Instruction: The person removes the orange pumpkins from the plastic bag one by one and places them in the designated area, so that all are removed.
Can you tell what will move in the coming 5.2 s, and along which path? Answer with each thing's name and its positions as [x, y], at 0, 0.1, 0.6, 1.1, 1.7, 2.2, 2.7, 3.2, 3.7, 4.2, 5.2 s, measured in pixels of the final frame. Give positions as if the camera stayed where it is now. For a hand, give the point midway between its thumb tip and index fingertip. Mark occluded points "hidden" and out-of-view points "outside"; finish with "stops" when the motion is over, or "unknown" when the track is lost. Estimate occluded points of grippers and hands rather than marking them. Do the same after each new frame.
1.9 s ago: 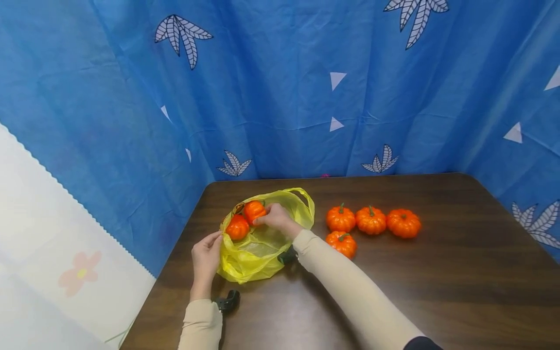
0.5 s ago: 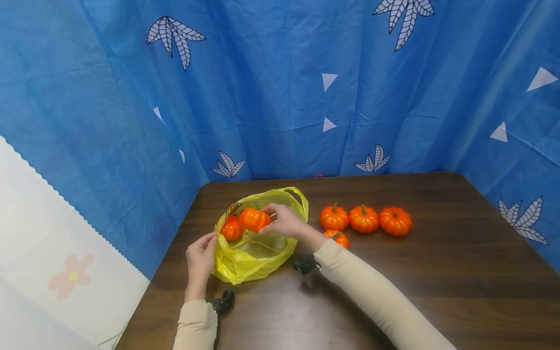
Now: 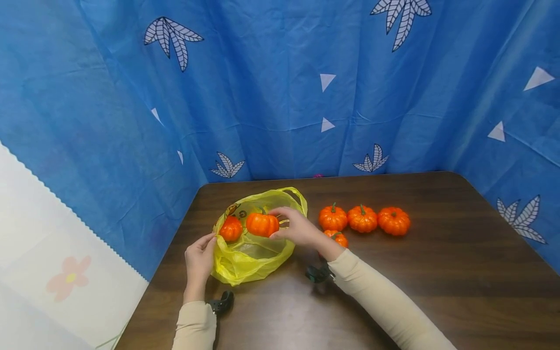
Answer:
small orange pumpkin: [262, 225] [264, 225] [281, 228] [303, 234] [327, 240] [347, 244] [360, 240] [366, 243] [369, 245] stops
right hand: [267, 227] [268, 227] [286, 232] [308, 237] [333, 244] [356, 247] [368, 245] [374, 247] stops

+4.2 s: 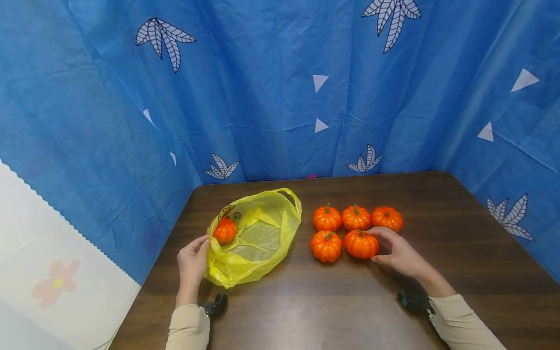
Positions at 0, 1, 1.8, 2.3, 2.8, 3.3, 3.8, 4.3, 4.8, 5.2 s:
right hand: [369, 250] [368, 250] [373, 236] [339, 223] [293, 214] [266, 213] [246, 219] [238, 217] [234, 224] [232, 228]

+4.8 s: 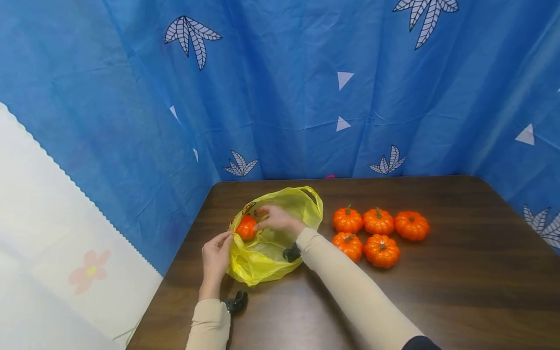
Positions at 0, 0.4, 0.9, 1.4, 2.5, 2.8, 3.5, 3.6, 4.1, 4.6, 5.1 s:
small orange pumpkin: [247, 228] [247, 229] [247, 229] [247, 229] [250, 228] [251, 229] [257, 229] [259, 228] [266, 229] [271, 229] [279, 233]
right hand: [253, 221] [250, 224] [248, 227] [248, 228] [252, 227] [255, 229] [262, 229] [263, 229] [267, 229] [274, 228] [280, 231]

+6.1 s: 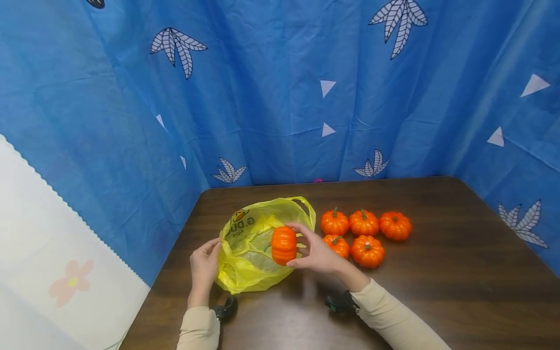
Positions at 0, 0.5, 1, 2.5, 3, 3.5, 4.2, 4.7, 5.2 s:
small orange pumpkin: [283, 245] [298, 246] [310, 243] [348, 236] [358, 240] [374, 233] [386, 236] [398, 236] [408, 235]
right hand: [284, 245] [298, 248] [310, 242] [349, 235] [360, 239] [377, 235] [388, 236] [401, 237] [410, 234]

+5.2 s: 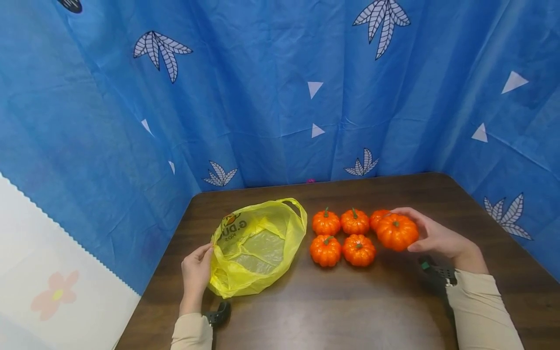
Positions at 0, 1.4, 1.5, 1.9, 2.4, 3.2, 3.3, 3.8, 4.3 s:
small orange pumpkin: [397, 232] [405, 249] [405, 250] [404, 252] [402, 252] [399, 253] [399, 252] [395, 255] [394, 252]
right hand: [400, 232] [410, 247] [409, 248] [409, 251] stops

